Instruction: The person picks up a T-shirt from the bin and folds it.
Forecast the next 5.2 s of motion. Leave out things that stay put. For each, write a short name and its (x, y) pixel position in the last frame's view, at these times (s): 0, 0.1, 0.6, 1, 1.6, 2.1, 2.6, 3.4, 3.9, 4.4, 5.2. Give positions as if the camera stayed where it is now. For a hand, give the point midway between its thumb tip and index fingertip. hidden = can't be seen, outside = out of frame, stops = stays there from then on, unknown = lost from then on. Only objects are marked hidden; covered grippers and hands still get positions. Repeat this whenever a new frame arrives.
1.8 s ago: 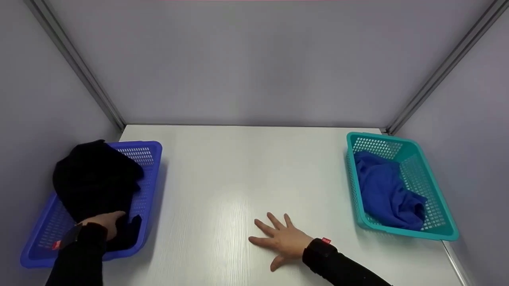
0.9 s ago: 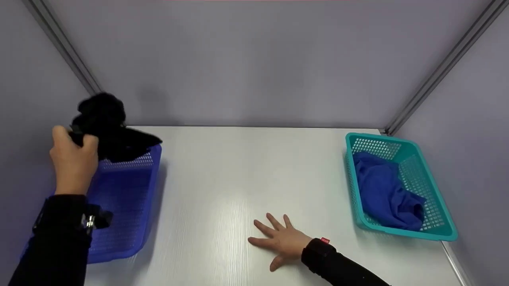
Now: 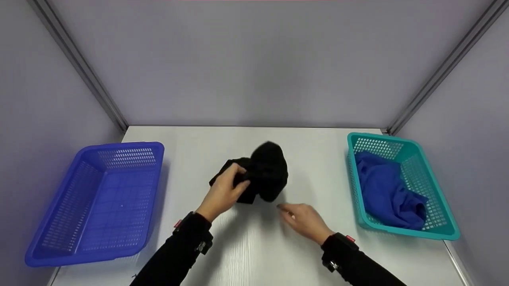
black T-shirt: (258, 173) (255, 184) (266, 192) (273, 196) (274, 182) (265, 214) (264, 216) (266, 183) (275, 216) (265, 225) (268, 227)
left hand: (246, 178) (248, 187) (254, 205) (254, 192) (231, 188) (241, 208) (233, 214) (233, 177) unknown
right hand: (277, 211) (285, 196) (295, 169) (297, 155) (320, 149) (304, 180) (297, 223) (320, 169) (308, 181) (294, 221) (309, 200)

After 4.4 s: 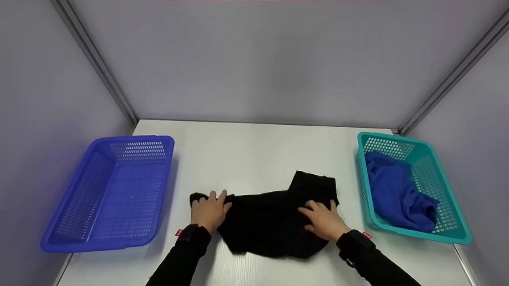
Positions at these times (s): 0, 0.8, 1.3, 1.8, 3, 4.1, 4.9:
black T-shirt: (272, 221) (275, 223) (276, 226) (276, 227) (269, 173) (266, 175) (262, 180)
left hand: (227, 200) (220, 196) (219, 212) (207, 207) (224, 174) (220, 187) (221, 213)
right hand: (301, 218) (316, 198) (320, 192) (328, 194) (310, 179) (302, 198) (298, 204)

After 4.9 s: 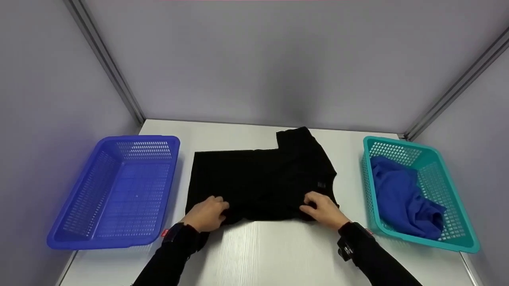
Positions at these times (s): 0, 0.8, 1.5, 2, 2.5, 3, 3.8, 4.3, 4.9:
black T-shirt: (266, 183) (265, 191) (274, 179) (273, 190) (273, 184) (273, 191) (274, 184) stops
left hand: (225, 214) (203, 223) (213, 204) (196, 225) (191, 217) (190, 229) (198, 194) (199, 191) (217, 210)
right hand: (302, 207) (307, 228) (318, 215) (322, 243) (334, 226) (349, 233) (337, 174) (331, 169) (318, 208)

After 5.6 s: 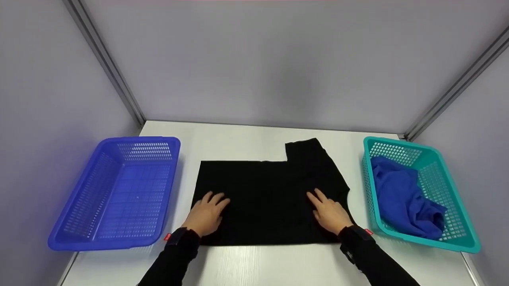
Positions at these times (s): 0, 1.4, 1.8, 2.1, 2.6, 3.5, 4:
black T-shirt: (274, 200) (278, 225) (278, 229) stops
left hand: (223, 211) (219, 215) (223, 207) (212, 213) (210, 211) (203, 201) (203, 202)
right hand: (310, 202) (314, 202) (321, 195) (326, 193) (322, 196) (331, 189) (333, 192)

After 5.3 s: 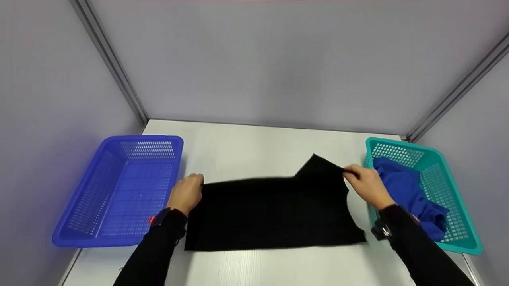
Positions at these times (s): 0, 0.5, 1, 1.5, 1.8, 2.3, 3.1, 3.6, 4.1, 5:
black T-shirt: (277, 211) (275, 217) (275, 216) (274, 217) (275, 217) (274, 217) (267, 211) (272, 193) (274, 182) (273, 188)
left hand: (197, 187) (196, 201) (213, 208) (215, 211) (215, 210) (215, 213) (258, 248) (276, 240) (274, 218) (252, 240)
right hand: (342, 173) (350, 217) (325, 212) (316, 209) (314, 216) (308, 229) (280, 209) (284, 189) (281, 197) (286, 243)

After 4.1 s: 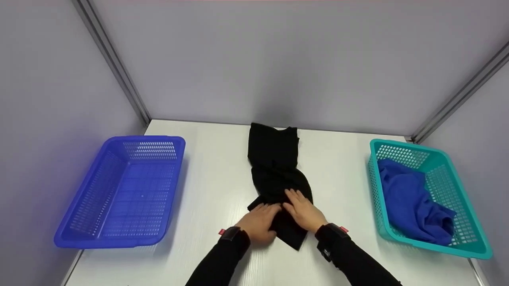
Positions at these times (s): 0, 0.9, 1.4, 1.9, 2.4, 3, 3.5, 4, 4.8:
black T-shirt: (277, 183) (275, 190) (276, 191) (276, 190) (275, 185) (277, 187) (277, 199) (277, 194) (276, 194)
left hand: (276, 220) (254, 242) (259, 239) (267, 236) (266, 235) (262, 240) (262, 227) (257, 198) (248, 242)
right hand: (284, 198) (289, 245) (293, 252) (288, 245) (297, 238) (312, 243) (304, 226) (298, 199) (297, 240)

